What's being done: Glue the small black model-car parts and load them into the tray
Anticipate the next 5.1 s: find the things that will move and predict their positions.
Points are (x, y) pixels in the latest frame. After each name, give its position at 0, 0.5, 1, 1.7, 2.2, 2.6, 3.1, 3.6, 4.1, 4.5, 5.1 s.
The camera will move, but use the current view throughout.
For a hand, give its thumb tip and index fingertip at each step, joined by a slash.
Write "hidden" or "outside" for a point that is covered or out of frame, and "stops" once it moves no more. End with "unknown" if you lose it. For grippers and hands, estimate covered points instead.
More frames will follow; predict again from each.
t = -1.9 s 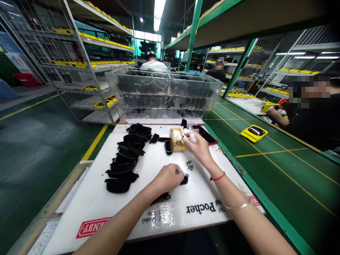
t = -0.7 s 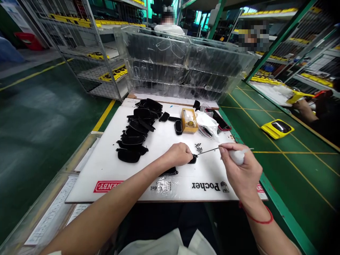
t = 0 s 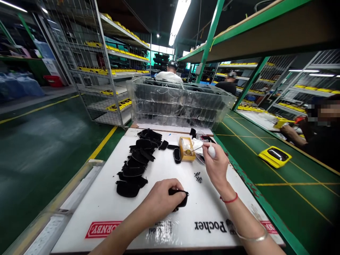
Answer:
white glue squeeze bottle: (211, 152) (206, 163) (218, 194) (218, 219) (222, 223) (225, 225) (227, 222) (219, 225) (223, 190) (201, 178) (218, 181)
thin metal applicator rod: (198, 148) (188, 148) stops
black model-car window part: (180, 197) (134, 171) (134, 179) stops
black model-car window part: (169, 207) (169, 207) (169, 205) (190, 212) (195, 217) (197, 217) (199, 216) (197, 213) (195, 203) (196, 207) (199, 212)
left hand: (183, 194)/(183, 197) (134, 168)/(139, 166) (166, 205)/(170, 198) (196, 214)/(192, 208) (200, 219)/(195, 217) (203, 218)/(199, 210) (205, 219)/(200, 211) (203, 216)/(200, 208) (201, 204)/(196, 199) (200, 205)/(195, 198) (202, 197)/(201, 202)
right hand: (205, 149)/(204, 146) (199, 161)/(198, 156) (208, 192)/(207, 188) (205, 218)/(202, 214) (207, 221)/(205, 221) (209, 223)/(207, 221) (211, 219)/(207, 216) (212, 222)/(207, 217) (210, 190)/(209, 188) (198, 180)/(197, 177) (206, 183)/(206, 186)

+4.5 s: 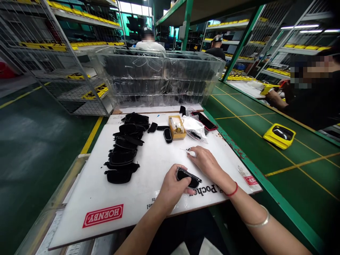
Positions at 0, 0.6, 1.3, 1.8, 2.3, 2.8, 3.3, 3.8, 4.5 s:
white glue squeeze bottle: (192, 153) (208, 153) (216, 169) (216, 175) (210, 183) (215, 179) (217, 184) (218, 186) (221, 186)
black model-car window part: (189, 178) (191, 183) (196, 186) (198, 185) (197, 187) (204, 197) (208, 204) (207, 204) (215, 207)
left hand: (191, 177)/(187, 172) (193, 170)/(193, 174) (199, 176)/(201, 180) (196, 181)/(193, 175) (196, 183)/(195, 175) (198, 184)/(199, 181) (205, 187)/(204, 186) (204, 185)/(205, 186) (209, 190)/(206, 188)
right hand: (190, 155)/(189, 153) (196, 157)/(196, 160) (203, 172)/(202, 175) (201, 174)/(203, 176) (198, 180)/(198, 180) (200, 181)/(199, 181) (202, 185)/(202, 187) (204, 186)/(204, 188) (206, 188)/(207, 192)

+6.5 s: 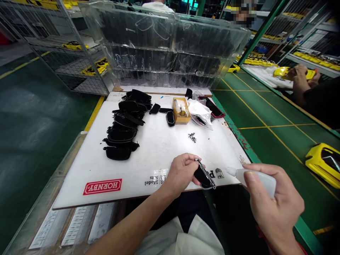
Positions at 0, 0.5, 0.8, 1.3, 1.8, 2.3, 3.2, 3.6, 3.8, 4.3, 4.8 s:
white glue squeeze bottle: (256, 181) (240, 180) (237, 179) (236, 179) (238, 179) (220, 126) (223, 135) (215, 144) (217, 146) (223, 119) (193, 109)
thin metal applicator rod: (182, 110) (182, 110) (182, 110) (182, 110) (182, 110) (182, 110) (197, 139) (194, 145) (195, 145) (197, 122) (185, 109)
black model-car window part: (204, 175) (204, 172) (203, 172) (203, 172) (204, 172) (196, 161) (193, 158) (194, 159) (194, 159) (194, 160) (193, 161)
left hand: (198, 163)/(202, 163) (196, 162)/(200, 161) (196, 161)/(200, 161) (196, 162)/(200, 161) (196, 162)/(200, 161) (189, 153)/(192, 151) (186, 154)/(188, 149) (187, 154)/(188, 150) (187, 154)/(188, 149) (187, 155)/(189, 148) (192, 156)/(191, 154)
right hand: (246, 172)/(246, 169) (229, 171)/(229, 169) (226, 170)/(225, 168) (225, 170)/(224, 168) (228, 171)/(227, 169) (212, 126)/(219, 126) (206, 132)/(207, 129) (202, 142)/(203, 136) (203, 144)/(203, 137) (209, 116)/(210, 113) (188, 110)/(188, 104)

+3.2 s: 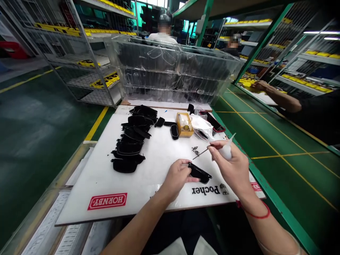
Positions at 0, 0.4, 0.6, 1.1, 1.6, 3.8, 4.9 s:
white glue squeeze bottle: (226, 151) (220, 159) (221, 161) (225, 136) (196, 124) (227, 175) (231, 182)
thin metal applicator rod: (201, 154) (198, 159) (199, 160) (201, 138) (189, 125) hidden (187, 124)
black model-car window part: (198, 173) (199, 174) (199, 173) (199, 174) (198, 176) (217, 199) (216, 203)
left hand: (191, 168)/(192, 163) (192, 168)/(192, 164) (192, 169)/(193, 163) (191, 169)/(193, 162) (197, 171)/(195, 168) (222, 185)/(213, 188) (213, 181)/(213, 191)
right hand: (211, 148)/(211, 144) (207, 157)/(207, 152) (207, 159)/(207, 153) (213, 133)/(213, 130) (192, 126)/(192, 120) (217, 178)/(212, 180) (217, 181)/(216, 187)

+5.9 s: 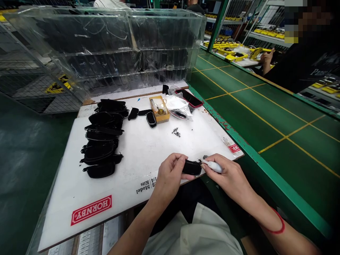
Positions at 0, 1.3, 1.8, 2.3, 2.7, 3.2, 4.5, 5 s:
white glue squeeze bottle: (214, 166) (218, 166) (212, 165) (217, 152) (231, 156) (226, 162) (219, 159) (218, 159)
black model-car window part: (191, 167) (193, 167) (188, 163) (178, 157) (179, 157) stops
left hand: (185, 155)/(188, 160) (198, 166)/(197, 164) (190, 161)/(192, 161) (180, 156)/(180, 157) (185, 156)/(183, 157) (182, 155)/(184, 157) stops
right hand: (204, 166)/(204, 164) (203, 167)/(200, 163) (198, 163)/(196, 162) (214, 151)/(205, 145) (220, 152)/(224, 148) (213, 156)/(214, 154) (207, 155)/(208, 152) (207, 155)/(208, 152)

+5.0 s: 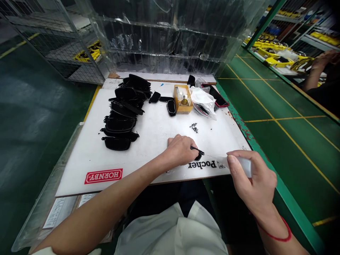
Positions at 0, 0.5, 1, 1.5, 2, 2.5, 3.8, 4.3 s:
white glue squeeze bottle: (242, 166) (248, 140) (220, 121) (192, 93) (231, 113) (220, 127) (219, 112) (237, 134)
thin metal applicator rod: (184, 97) (184, 97) (184, 97) (183, 96) (200, 117) (196, 128) (185, 96) (185, 96)
black model-car window part: (197, 154) (196, 152) (190, 144) (180, 135) (182, 135) (182, 136) (179, 137) (168, 128)
left hand: (198, 151)/(199, 155) (199, 151)/(200, 154) (192, 141)/(194, 143) (181, 133)/(184, 133) (182, 132)/(184, 133) (183, 133)/(184, 134) (182, 135)/(182, 137) (169, 124)/(168, 123)
right hand: (230, 159)/(230, 156) (252, 138)/(243, 136) (210, 124)/(216, 121) (182, 96)/(183, 92) (212, 107)/(215, 104) (205, 124)/(206, 120) (218, 105)/(210, 113) (234, 132)/(228, 130)

